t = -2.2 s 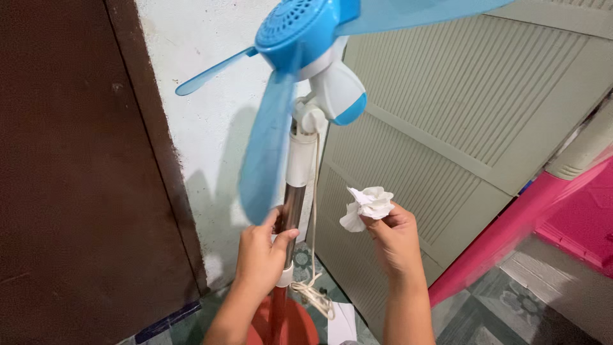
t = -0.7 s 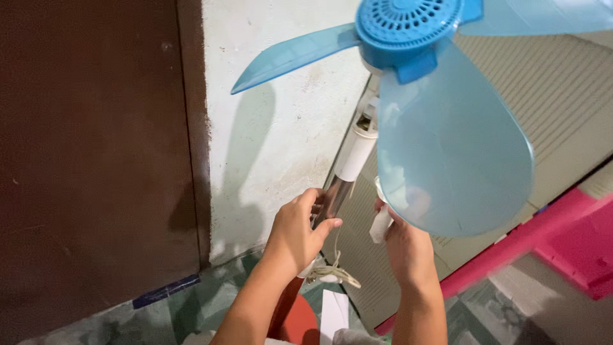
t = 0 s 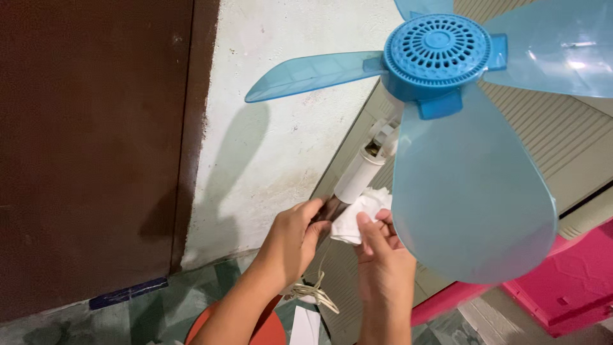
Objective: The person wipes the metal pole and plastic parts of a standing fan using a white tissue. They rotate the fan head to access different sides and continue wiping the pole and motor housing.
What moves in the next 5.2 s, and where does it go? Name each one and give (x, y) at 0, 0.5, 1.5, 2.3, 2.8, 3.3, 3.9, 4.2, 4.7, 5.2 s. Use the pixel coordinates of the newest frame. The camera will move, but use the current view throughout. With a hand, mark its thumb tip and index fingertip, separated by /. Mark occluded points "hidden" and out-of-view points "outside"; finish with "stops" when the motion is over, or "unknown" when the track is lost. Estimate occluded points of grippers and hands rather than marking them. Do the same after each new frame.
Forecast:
crumpled white tissue: (360, 214) (357, 212) (368, 207) (356, 212) (357, 212) (360, 212) (364, 214) (358, 216) (352, 221) (327, 223)
left hand: (325, 222)/(325, 205) (322, 223)/(324, 203) (327, 231)/(327, 212) (331, 232)/(328, 223) (331, 230)/(328, 223) (332, 231)/(329, 221) (337, 238)/(331, 223) (333, 234)/(330, 220) (333, 239)/(327, 221) (304, 226)/(307, 211)
right hand: (366, 216)/(380, 211) (361, 213)/(375, 215) (373, 213)/(380, 202) (359, 219)/(363, 216) (359, 218)/(364, 215) (360, 219)/(367, 212) (367, 219)/(373, 212) (360, 224)/(368, 216) (355, 225)/(362, 220) (327, 226)/(334, 238)

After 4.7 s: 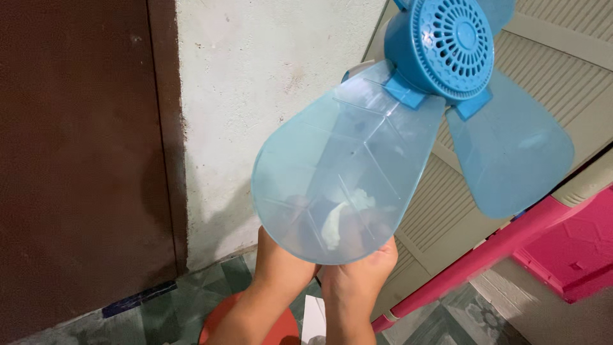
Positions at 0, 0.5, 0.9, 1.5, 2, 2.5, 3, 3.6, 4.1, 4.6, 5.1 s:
crumpled white tissue: (345, 213) (321, 216) (313, 236) (303, 250) (334, 212) (322, 215) (307, 246) (296, 259) (323, 217) (319, 218) (303, 251)
left hand: (328, 233)/(319, 215) (298, 222)/(299, 207) (302, 220)/(295, 202) (295, 220)/(298, 191) (298, 225)/(301, 207) (298, 225)/(301, 204) (300, 222)/(296, 207) (299, 220)/(294, 204) (300, 223)/(302, 209) (291, 222)/(299, 200) (290, 223)/(297, 201)
right hand: (347, 217)/(355, 211) (322, 219)/(330, 231) (310, 240)/(315, 252) (302, 254)/(305, 268) (341, 209)/(344, 191) (325, 221)/(326, 201) (308, 254)/(306, 239) (301, 263)/(295, 251) (323, 220)/(324, 201) (318, 225)/(325, 201) (301, 253)/(307, 240)

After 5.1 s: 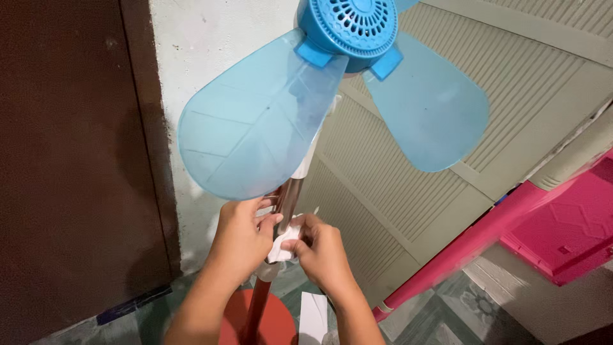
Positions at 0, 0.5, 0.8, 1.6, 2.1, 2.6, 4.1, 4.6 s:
crumpled white tissue: (285, 241) (281, 261) (283, 242) (298, 204) (284, 241) (285, 255) (282, 253) (286, 241)
right hand: (283, 243)/(289, 230) (280, 265)/(285, 251) (286, 243)/(288, 226) (299, 208)/(306, 189) (284, 243)/(288, 228) (285, 259)/(290, 239) (281, 256)/(287, 239) (284, 242)/(288, 225)

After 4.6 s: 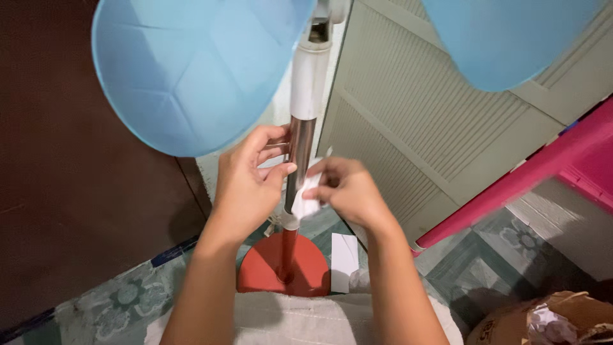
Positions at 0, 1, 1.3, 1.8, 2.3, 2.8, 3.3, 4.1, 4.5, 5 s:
standing fan with blue blades and red base: (303, 133) (304, 130) (303, 130) (302, 131) (311, 133) (302, 133) (304, 122) (296, 102) (292, 100) (298, 94)
crumpled white tissue: (308, 194) (308, 184) (305, 209) (307, 202) (314, 150) (307, 180) (306, 202) (306, 186) (326, 173) (324, 165)
left hand: (285, 165)/(288, 131) (291, 162)/(289, 131) (287, 163)/(290, 129) (285, 166)/(290, 130) (284, 168)/(290, 147) (288, 167)/(287, 135) (288, 159)/(288, 124) (299, 163)/(292, 161) (294, 160)/(292, 161) (286, 156)/(298, 159)
right hand: (306, 195)/(309, 177) (309, 180)/(313, 165) (302, 210)/(307, 191) (304, 203)/(307, 186) (317, 146)/(325, 129) (308, 175)/(313, 161) (304, 197)/(305, 184) (303, 182)/(307, 175) (327, 168)/(329, 158) (326, 160)/(329, 147)

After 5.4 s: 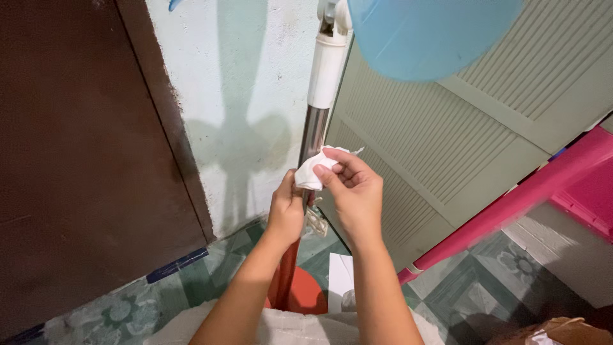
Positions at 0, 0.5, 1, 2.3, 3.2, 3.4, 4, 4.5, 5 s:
standing fan with blue blades and red base: (315, 122) (323, 130) (328, 129) (298, 123) (327, 136) (323, 135) (295, 125) (299, 119) (308, 120)
crumpled white tissue: (314, 171) (321, 158) (326, 152) (303, 206) (329, 155) (321, 171) (302, 203) (306, 205) (305, 184)
left hand: (302, 180)/(311, 182) (305, 182)/(316, 185) (308, 185)/(319, 191) (286, 173)/(305, 171) (306, 189)/(317, 175) (303, 190)/(311, 175) (286, 177)/(299, 168) (289, 175)/(298, 169) (284, 175)/(295, 169)
right hand: (320, 169)/(326, 152) (327, 156)/(334, 139) (334, 149)/(340, 134) (301, 200)/(304, 191) (334, 151)/(342, 135) (327, 163)/(332, 152) (301, 202)/(306, 193) (296, 213)/(293, 192) (286, 192)/(288, 187)

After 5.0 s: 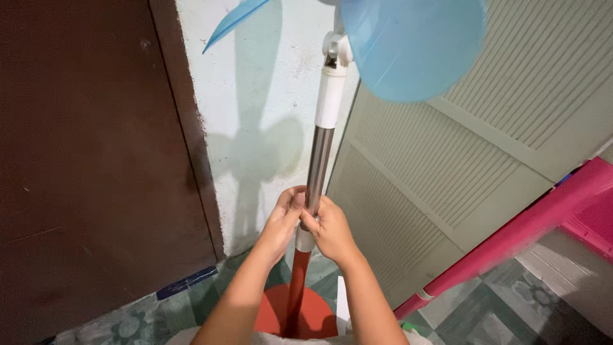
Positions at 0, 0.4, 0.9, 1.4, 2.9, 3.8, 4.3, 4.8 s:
standing fan with blue blades and red base: (322, 144) (349, 121) (369, 100) (365, 53) (380, 29) (371, 32) (388, 87) (358, 121)
crumpled white tissue: (318, 203) (318, 184) (325, 171) (350, 163) (364, 171) (361, 178) (338, 179) (335, 177)
left hand: (298, 195)/(308, 189) (322, 249)/(286, 205) (325, 271)/(316, 264) (327, 258)/(319, 259) (334, 252)/(326, 253) (330, 245)/(325, 244) (327, 248)/(324, 239) (323, 250)/(318, 245)
right hand: (300, 211)/(301, 206) (314, 194)/(319, 202) (321, 184)/(325, 194) (342, 171)/(337, 155) (353, 189)/(364, 185) (340, 203)/(349, 161) (319, 199)/(332, 161) (314, 195)/(328, 163)

